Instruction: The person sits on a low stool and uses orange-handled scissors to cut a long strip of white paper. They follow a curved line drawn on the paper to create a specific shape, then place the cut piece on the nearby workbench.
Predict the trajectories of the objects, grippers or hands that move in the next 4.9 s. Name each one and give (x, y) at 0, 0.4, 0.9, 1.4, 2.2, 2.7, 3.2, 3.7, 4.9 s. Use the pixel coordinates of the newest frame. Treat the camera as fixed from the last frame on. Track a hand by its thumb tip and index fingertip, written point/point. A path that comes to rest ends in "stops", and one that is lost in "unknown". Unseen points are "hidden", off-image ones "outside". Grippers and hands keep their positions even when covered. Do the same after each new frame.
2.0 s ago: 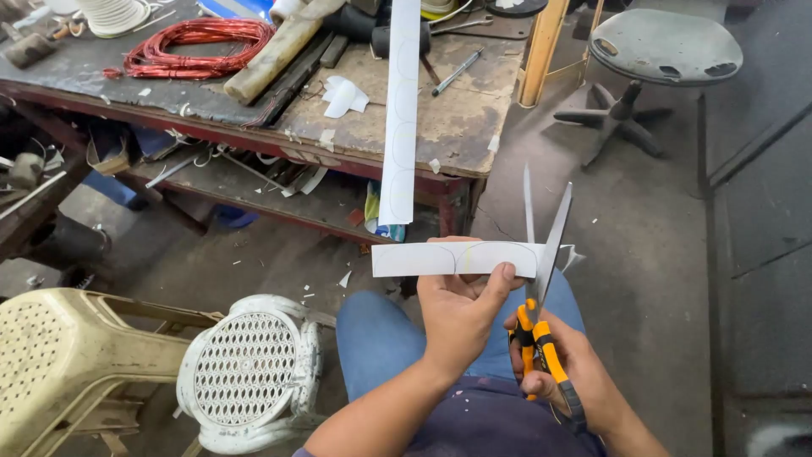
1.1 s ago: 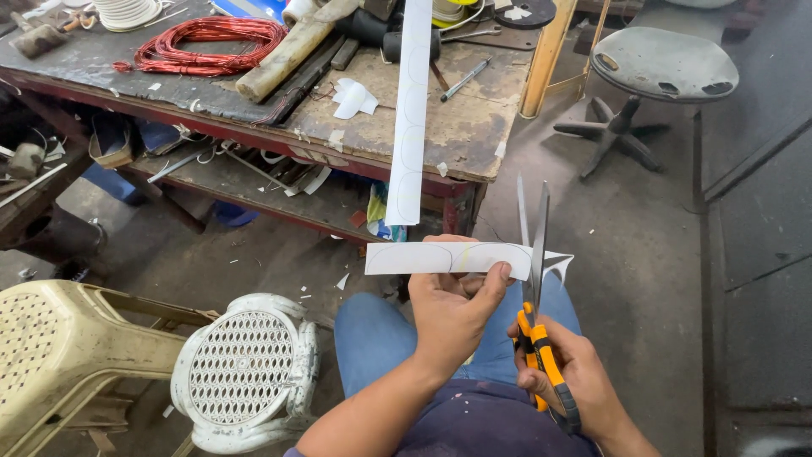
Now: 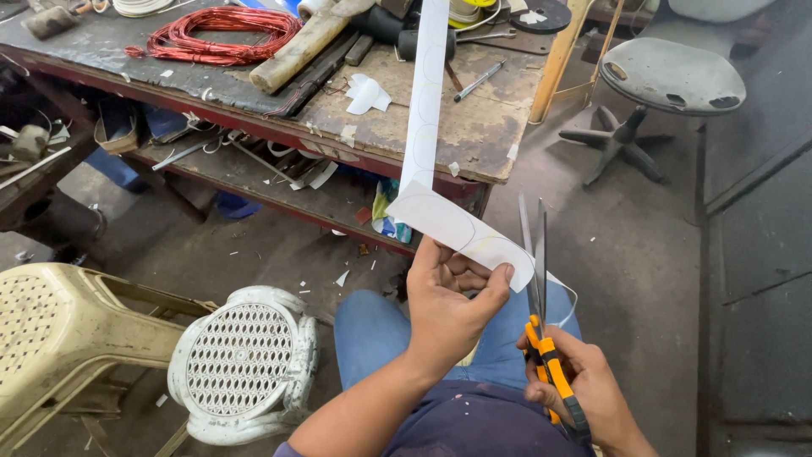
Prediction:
short white paper strip: (462, 232) (470, 243) (472, 245) (473, 218) (490, 208) (497, 204) (499, 205) (523, 228) (534, 214)
left hand: (507, 270)/(482, 242) (515, 276)/(486, 246) (519, 279)/(483, 249) (513, 272)/(481, 235) (514, 264)/(487, 227) (518, 264)/(492, 228) (511, 259)/(494, 225) (525, 277)/(511, 241) (527, 260)/(514, 232)

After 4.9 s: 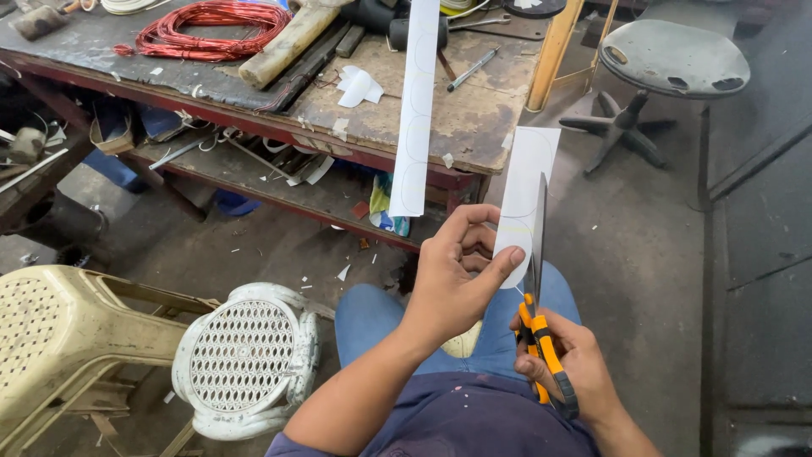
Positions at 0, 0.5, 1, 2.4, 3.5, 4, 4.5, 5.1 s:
orange-handled scissors: (534, 308) (533, 307) (537, 309) (535, 312) (526, 315) (521, 317) (538, 336) (543, 325)
short white paper strip: (525, 203) (526, 202) (539, 199) (553, 219) (534, 220) (533, 230) (430, 86) (307, 38)
rounded white paper cutout: hidden hidden hidden (486, 243) (479, 245) (454, 249) (374, 178) (362, 85)
left hand: (519, 251)/(506, 223) (513, 246)/(507, 220) (513, 246)/(509, 220) (494, 244)/(508, 217) (474, 255)/(522, 196) (456, 254)/(518, 245) (398, 164)/(423, 106) (352, 63)/(324, 48)
right hand: (512, 355)/(511, 335) (511, 356)/(513, 334) (515, 359)/(519, 337) (515, 362)/(522, 340) (504, 361)/(514, 345) (499, 367)/(511, 350) (519, 390)/(523, 355) (518, 370)/(522, 346)

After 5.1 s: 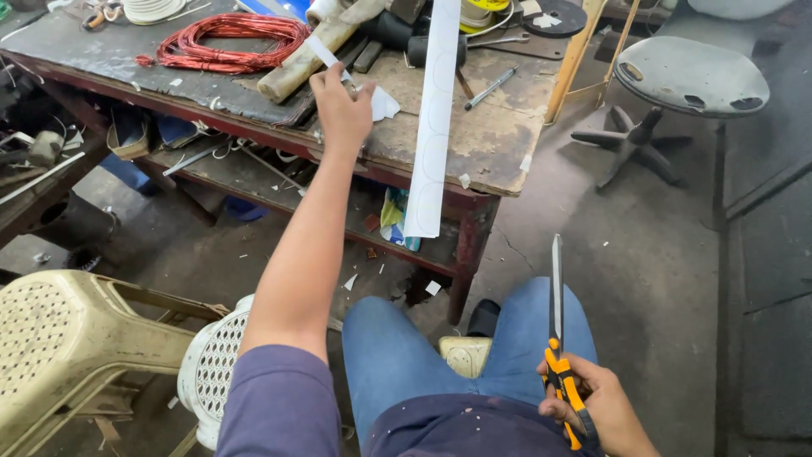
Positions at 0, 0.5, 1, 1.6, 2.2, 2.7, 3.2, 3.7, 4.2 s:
orange-handled scissors: (558, 353) (524, 362) (567, 402) (555, 364) (557, 362) (558, 358) (554, 360) stops
short white paper strip: (327, 56) (375, 155) (435, 244) (517, 303) (525, 316) (525, 311) (513, 301) (506, 288) (507, 280)
left hand: (370, 81)/(343, 66) (384, 186)/(351, 143) (465, 258)/(463, 234) (550, 321)/(536, 301) (556, 325)/(544, 316) (558, 322)/(546, 309) (542, 318)/(531, 299) (531, 311)/(522, 292) (535, 304)/(525, 281)
right hand: (533, 399)/(537, 373) (517, 428)/(506, 376) (552, 408)/(537, 410) (542, 443)/(523, 370) (545, 447)/(520, 359) (540, 422)/(526, 368) (532, 413)/(526, 375) (528, 410)/(526, 371) (524, 406)/(530, 371)

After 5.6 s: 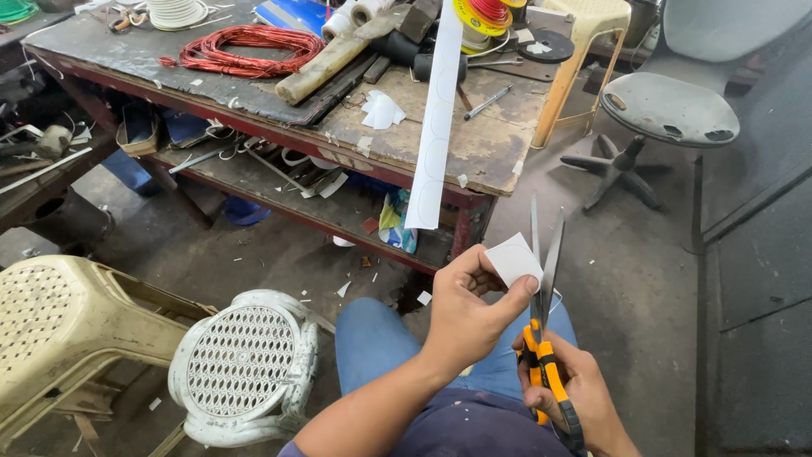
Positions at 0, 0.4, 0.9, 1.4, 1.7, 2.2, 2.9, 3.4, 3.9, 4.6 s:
short white paper strip: (514, 261) (513, 258) (521, 254) (509, 257) (506, 257) (524, 274) (523, 283) (518, 283) (509, 285) (506, 284)
left hand: (530, 279)/(511, 286) (531, 278)/(518, 275) (532, 275)/(506, 285) (521, 266)/(525, 250) (517, 258)/(518, 266) (530, 275)/(527, 287) (534, 283)/(527, 297) (527, 284)/(498, 299) (515, 291)/(480, 294) (498, 294)/(472, 285)
right hand: (527, 386)/(512, 352) (520, 380)/(516, 353) (516, 382)/(520, 355) (509, 383)/(515, 360) (507, 385)/(514, 362) (527, 388)/(518, 352) (523, 370)/(518, 350) (519, 373)/(520, 355) (521, 385)/(520, 359) (522, 393)/(519, 368)

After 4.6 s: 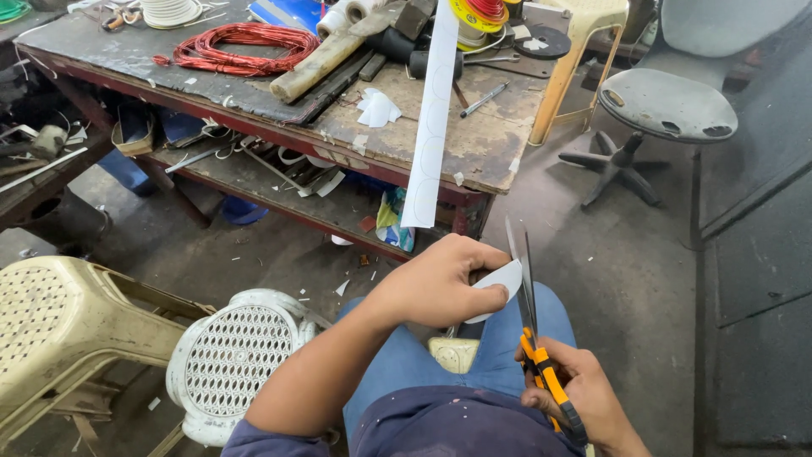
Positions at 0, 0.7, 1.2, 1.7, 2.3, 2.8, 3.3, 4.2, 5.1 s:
orange-handled scissors: (532, 340) (525, 344) (532, 329) (543, 316) (560, 275) (593, 149) (521, 213) (583, 218) (517, 321)
short white paper strip: (500, 282) (486, 281) (386, 111) (377, 107) stops
long white paper strip: (433, 112) (433, 112) (433, 112) (433, 112) (446, 260) (444, 189) (436, 237) (418, 250) (432, 248)
left hand: (494, 292)/(467, 283) (477, 292)/(450, 276) (392, 124)/(386, 91) (433, 99)/(405, 105) (405, 301)/(425, 279) (330, 199)/(347, 185) (446, 269)/(444, 244) (407, 249)/(429, 265) (456, 249)/(460, 253)
right hand: (519, 391)/(516, 365) (506, 395)/(512, 371) (511, 380)/(508, 337) (520, 357)/(518, 326) (524, 317)/(518, 284) (522, 179)/(535, 153) (458, 229)/(471, 214) (511, 255)/(523, 223) (497, 369)/(491, 321)

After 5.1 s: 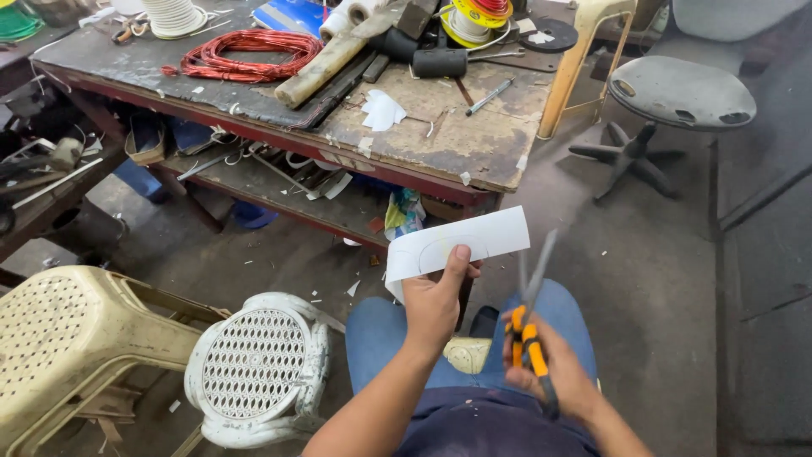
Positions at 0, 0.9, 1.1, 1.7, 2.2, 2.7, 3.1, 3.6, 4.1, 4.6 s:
orange-handled scissors: (527, 320) (512, 303) (509, 304) (511, 311) (589, 270) (580, 274) (510, 327) (511, 312) stops
long white paper strip: (438, 250) (452, 263) (451, 264) (442, 266) (475, 277) (486, 271) (443, 230) (467, 245) (466, 245) (457, 240)
left hand: (463, 250)/(467, 254) (489, 262)/(491, 258) (486, 262)/(488, 257) (485, 263)/(489, 263) (509, 330)/(504, 309) (491, 284)/(446, 234) (480, 260)/(451, 238) (500, 266)/(465, 255) (501, 266)/(465, 254) (498, 264)/(466, 248)
right hand: (507, 369)/(500, 320) (499, 366)/(491, 319) (497, 359)/(491, 325) (485, 353)/(498, 337) (528, 310)/(542, 274) (519, 309)/(533, 273) (495, 387)/(485, 342) (492, 376)/(484, 337) (491, 369)/(481, 335) (492, 370)/(486, 345)

